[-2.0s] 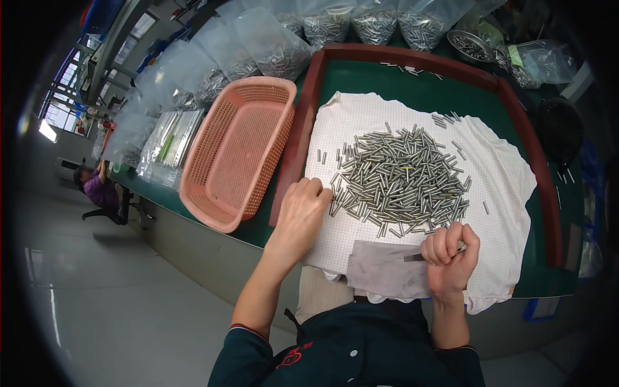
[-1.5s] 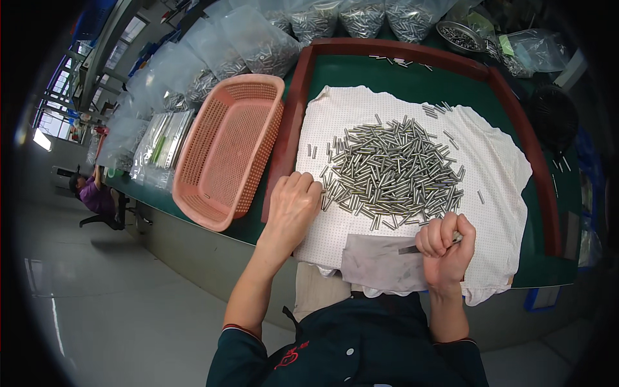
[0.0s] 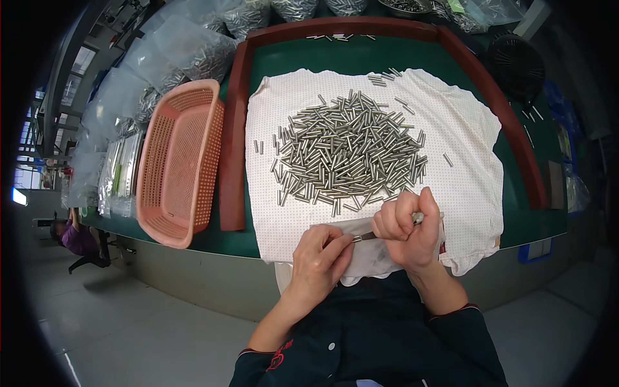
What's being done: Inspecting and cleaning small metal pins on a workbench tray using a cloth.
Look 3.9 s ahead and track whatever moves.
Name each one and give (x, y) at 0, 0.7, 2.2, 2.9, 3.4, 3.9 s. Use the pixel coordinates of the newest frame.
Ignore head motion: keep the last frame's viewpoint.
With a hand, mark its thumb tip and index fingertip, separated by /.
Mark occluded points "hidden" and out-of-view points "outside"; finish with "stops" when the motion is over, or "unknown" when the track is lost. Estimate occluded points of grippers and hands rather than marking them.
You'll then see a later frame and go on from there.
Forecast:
flat metal scraper tool: (370, 235) (370, 236) (369, 232) (357, 234) (378, 232) (381, 229)
small steel pins (pair): (355, 238) (355, 238) (355, 239) (354, 240) (359, 237) (332, 238)
left hand: (344, 247)/(347, 239) (345, 248)/(346, 240) (345, 246)/(345, 239) (345, 248)/(347, 240) (342, 251)/(347, 240) (326, 248)/(323, 237)
right hand: (422, 186)/(405, 230) (425, 184)/(407, 230) (417, 187)/(409, 229) (392, 223)/(387, 255) (431, 190)/(423, 227) (432, 186)/(425, 221)

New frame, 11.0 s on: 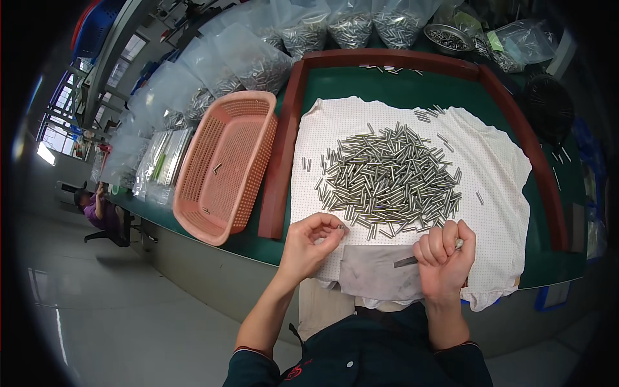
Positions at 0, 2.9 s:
left hand: (337, 232)/(338, 226) (326, 205)/(326, 199)

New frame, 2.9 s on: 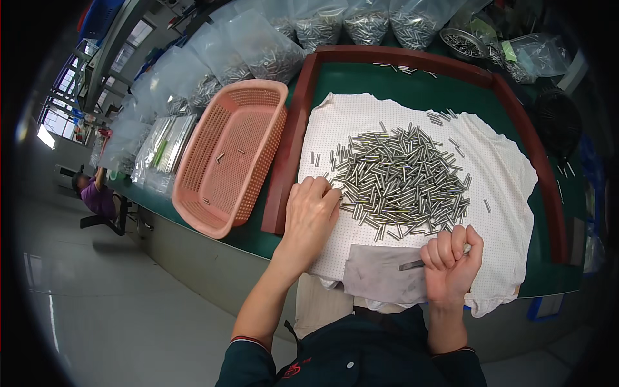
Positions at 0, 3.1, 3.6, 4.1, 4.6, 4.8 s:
flat metal scraper tool: hidden hidden hidden (416, 264) (406, 267) (404, 268)
small steel pins (pair): hidden (331, 188) (357, 223) (386, 262) stops
left hand: (333, 204)/(334, 197) (324, 192)/(323, 186) (324, 189)/(322, 186) (379, 273)/(378, 265) (375, 273)/(377, 263) (373, 272)/(377, 263)

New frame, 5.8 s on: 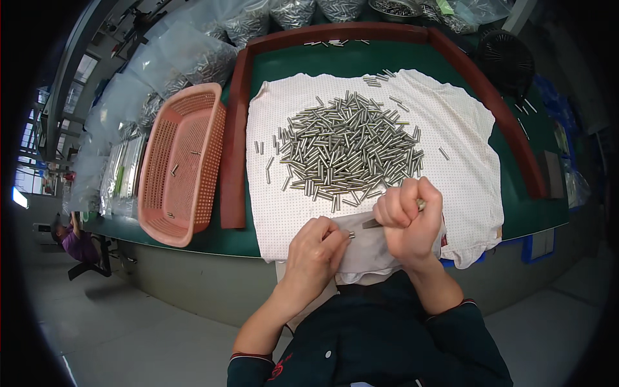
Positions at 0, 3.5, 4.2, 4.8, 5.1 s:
small steel pins (pair): hidden (287, 183) (312, 204) (355, 234) (354, 234)
left hand: (341, 243)/(340, 239) (281, 187)/(281, 182) (307, 212)/(305, 204) (344, 245)/(348, 233) (344, 243)/(348, 233)
right hand: (418, 175)/(412, 216) (433, 177)/(426, 211) (435, 181)/(426, 215) (425, 188)/(413, 226) (415, 186)/(408, 227)

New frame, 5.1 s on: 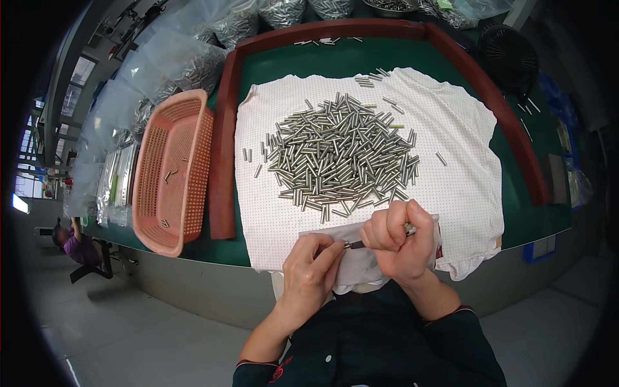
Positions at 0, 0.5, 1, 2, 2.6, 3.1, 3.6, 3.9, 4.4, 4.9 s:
flat metal scraper tool: (360, 245) (361, 242) (362, 239) hidden (372, 241) stops
small steel pins (pair): (346, 245) (345, 243) (348, 244) (348, 243) (344, 241) (316, 221) (221, 219) hidden hidden hidden
left hand: (335, 253)/(339, 244) (337, 253)/(340, 244) (336, 254)/(341, 244) (333, 255)/(342, 246) (331, 250)/(331, 243) (306, 224)/(314, 208) (215, 229)/(207, 210) (161, 214)/(154, 200) (250, 154)/(243, 158) (241, 159)/(243, 160)
right hand: (408, 197)/(400, 240) (380, 225)/(375, 265) (415, 195)/(406, 236) (382, 211)/(376, 251) (424, 194)/(415, 233) stops

